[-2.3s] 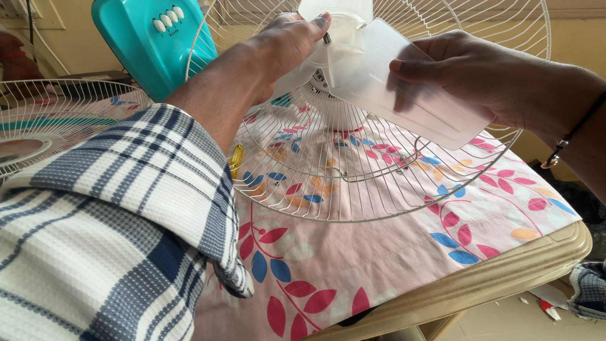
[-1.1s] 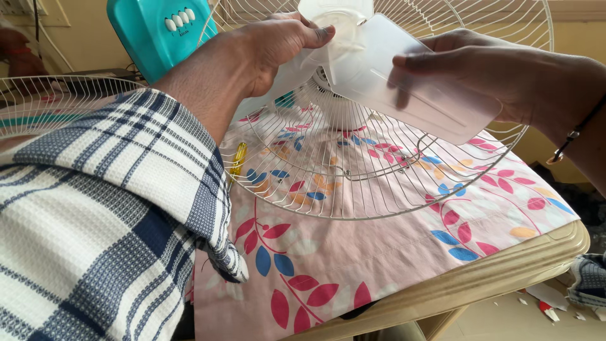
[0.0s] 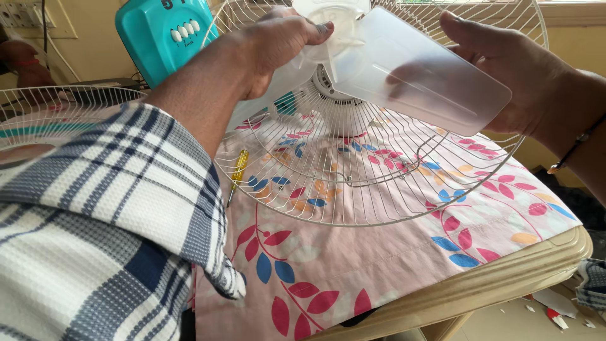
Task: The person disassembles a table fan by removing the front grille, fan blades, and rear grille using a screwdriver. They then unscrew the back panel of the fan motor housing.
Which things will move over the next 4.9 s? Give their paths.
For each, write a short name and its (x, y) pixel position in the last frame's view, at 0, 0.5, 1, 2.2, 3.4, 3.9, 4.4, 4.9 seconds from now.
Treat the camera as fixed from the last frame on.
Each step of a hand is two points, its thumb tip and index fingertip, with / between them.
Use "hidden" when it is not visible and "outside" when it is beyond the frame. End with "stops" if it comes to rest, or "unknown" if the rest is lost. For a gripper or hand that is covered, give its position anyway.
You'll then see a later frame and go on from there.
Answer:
translucent plastic fan blade: (334, 38) (334, 32) (337, 63) (191, 131) (156, 170) (137, 204) (155, 188) (164, 214)
left hand: (330, 30)/(313, 27) (327, 28)/(298, 25) (336, 51)/(328, 54) (212, 79)/(192, 107) (136, 117)/(114, 119) (134, 174)/(131, 161) (153, 156)/(148, 146) (205, 137)/(188, 135)
right hand: (452, 17)/(404, 68) (456, 12)/(405, 64) (443, 28)/(395, 88) (387, 107)/(375, 100) (360, 159)/(357, 133) stops

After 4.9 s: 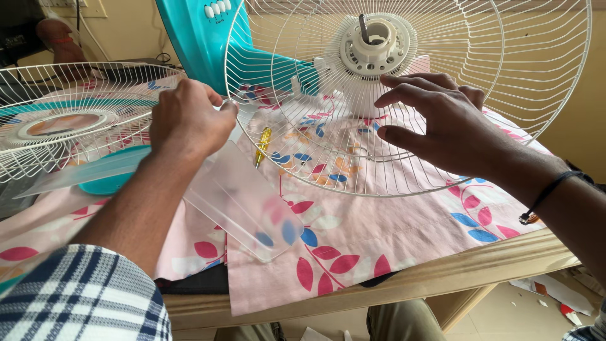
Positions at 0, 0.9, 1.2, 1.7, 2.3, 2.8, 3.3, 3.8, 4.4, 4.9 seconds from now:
translucent plastic fan blade: (204, 170) (210, 140) (210, 140) (210, 140) (210, 140) (210, 140) (210, 140) (183, 147) (196, 166) (163, 151)
teal table fan with rear grille: (360, 71) (380, 72) (393, 64) (386, 58) (379, 66) (369, 69) (365, 70) (363, 67) (367, 68) (372, 70)
left hand: (234, 108)/(217, 106) (377, 41)/(350, 8) (394, 46)/(358, 21) (370, 44)/(347, 12) (370, 54)/(355, 13) (263, 65)/(235, 45) (262, 104)/(231, 94) (253, 163)/(235, 130) (275, 170)/(278, 137) (255, 146)/(248, 134)
right hand: (382, 135)/(379, 106) (380, 138)/(379, 101) (380, 136)/(380, 100) (370, 114)/(366, 98) (512, 78)/(596, 8) (502, 101)/(497, 101) (504, 100)/(502, 99) (497, 99)/(494, 99) (496, 104)/(494, 103) (489, 103)/(491, 110)

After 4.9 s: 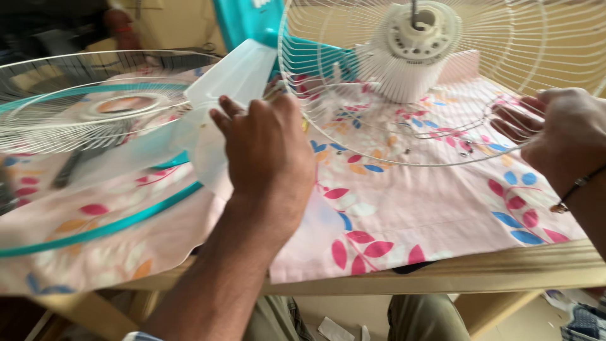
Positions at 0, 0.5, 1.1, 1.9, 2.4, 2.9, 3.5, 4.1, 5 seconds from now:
translucent plastic fan blade: (204, 128) (76, 76) (99, 78) (89, 98) (116, 75) stops
teal table fan with rear grille: (402, 59) (384, 53) (384, 53) (384, 53) (384, 53) (384, 53) (397, 48) (392, 57) (388, 53)
left hand: (284, 131)/(278, 120) (173, 103)/(192, 92) (162, 123)/(198, 85) (145, 72)/(142, 62) (263, 81)/(262, 69) (286, 49)/(249, 37) (234, 28)/(226, 39) (231, 25)/(215, 33) (224, 4)/(209, 11)
right hand: (530, 93)/(532, 101) (495, 80)/(570, 28) (217, 157)/(214, 119) (262, 128)/(262, 100) (318, 116)/(321, 91) (476, 105)/(517, 59) (489, 120)/(476, 126) (489, 117)/(484, 118) (493, 112)/(512, 108)

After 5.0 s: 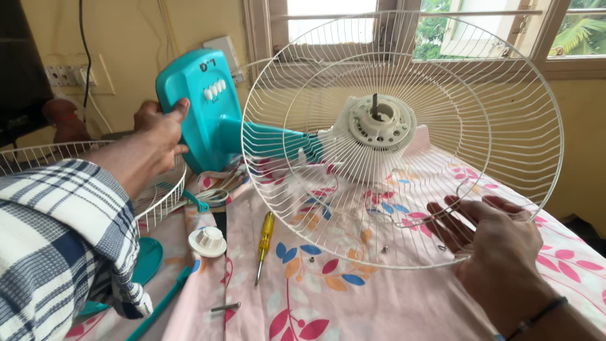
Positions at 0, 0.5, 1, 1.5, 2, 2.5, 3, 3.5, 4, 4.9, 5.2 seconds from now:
teal table fan with rear grille: (355, 147) (350, 130) (334, 129) (332, 140) (332, 140) (339, 143) (324, 148) (293, 147) (298, 149) (277, 154) (296, 152)
left hand: (188, 103)/(174, 108) (180, 99)/(165, 112) (179, 98)/(150, 111) (192, 98)/(156, 113) (199, 92)/(163, 104) (213, 102)/(179, 114) (272, 132)/(230, 139) (350, 208)/(328, 167) (321, 203)/(317, 179) (233, 146)/(243, 130) (251, 143)/(249, 123)
right hand: (467, 203)/(484, 197) (483, 174)/(493, 162) (462, 141)/(461, 139) (475, 147)/(457, 162) (455, 195)/(457, 210) (411, 207)/(394, 213) (448, 165)/(432, 168) (451, 170)/(438, 175) (452, 161)/(436, 168) (420, 159)/(401, 161) (420, 136)/(397, 141)

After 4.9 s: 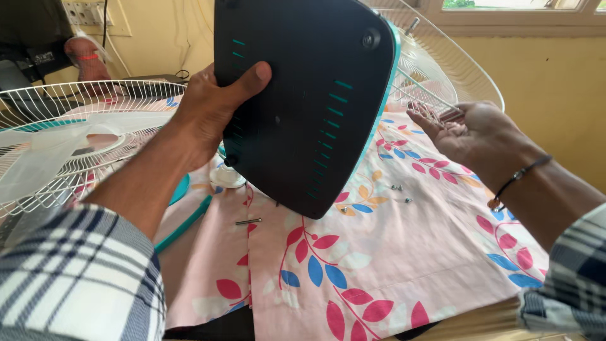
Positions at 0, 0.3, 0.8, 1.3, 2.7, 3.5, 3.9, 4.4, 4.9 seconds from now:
teal table fan with rear grille: (303, 99) (322, 99) (373, 103) (375, 109) (386, 113) (380, 116) (382, 124) stops
yellow screwdriver: (277, 204) (277, 204) (277, 204) (277, 204) (277, 204) (255, 193) (262, 212) (374, 191) (382, 173)
white power cord: (240, 131) (240, 131) (240, 131) (240, 131) (263, 148) (249, 155) (249, 155) (249, 155) (262, 145)
teal plastic grille rim strip: (180, 230) (180, 230) (180, 230) (180, 230) (180, 230) (180, 230) (180, 230) (180, 230) (266, 158)
left hand: (265, 75)/(271, 69) (284, 70)/(278, 59) (329, 81)/(308, 73) (334, 85)/(315, 82) (284, 167)/(273, 138) (239, 180)/(235, 171) (248, 183)/(261, 178) (290, 174)/(275, 160) (258, 158)/(246, 143)
right hand: (450, 118)/(428, 121) (453, 94)/(427, 99) (438, 62)/(409, 62) (440, 90)/(416, 95) (426, 136)/(423, 98) (411, 143)/(415, 110) (432, 160)/(455, 141) (407, 190)/(395, 189) (405, 165)/(396, 165)

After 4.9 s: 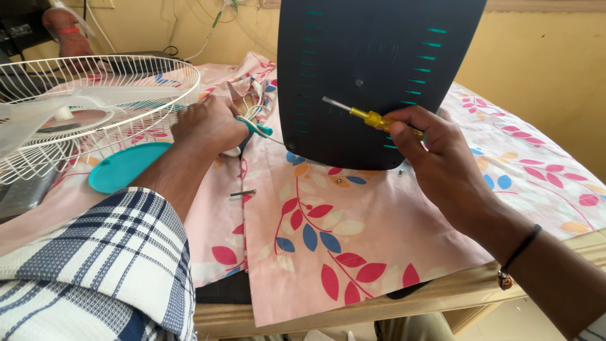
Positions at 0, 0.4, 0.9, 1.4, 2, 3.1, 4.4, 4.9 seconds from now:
yellow screwdriver: (371, 118) (369, 120) (368, 116) (377, 111) (373, 115) (379, 117) (484, 81) (464, 60)
white power cord: (250, 109) (249, 114) (253, 123) (267, 114) (272, 128) (268, 147) (259, 161) (259, 161)
teal plastic grille rim strip: (254, 128) (237, 118) (237, 108) (245, 105) (229, 148) stops
left hand: (246, 129)/(233, 114) (244, 129)/(234, 116) (241, 114)/(228, 75) (278, 113)/(239, 99) (273, 125)/(245, 106) (241, 125)/(243, 109) (377, 7)/outside (349, 2)/outside
right hand: (393, 124)/(383, 126) (391, 125)/(380, 129) (394, 120)/(382, 122) (400, 119)/(385, 124) (398, 123)/(384, 122) (401, 123)/(388, 122) (480, 105)/(482, 96) (449, 84)/(449, 75)

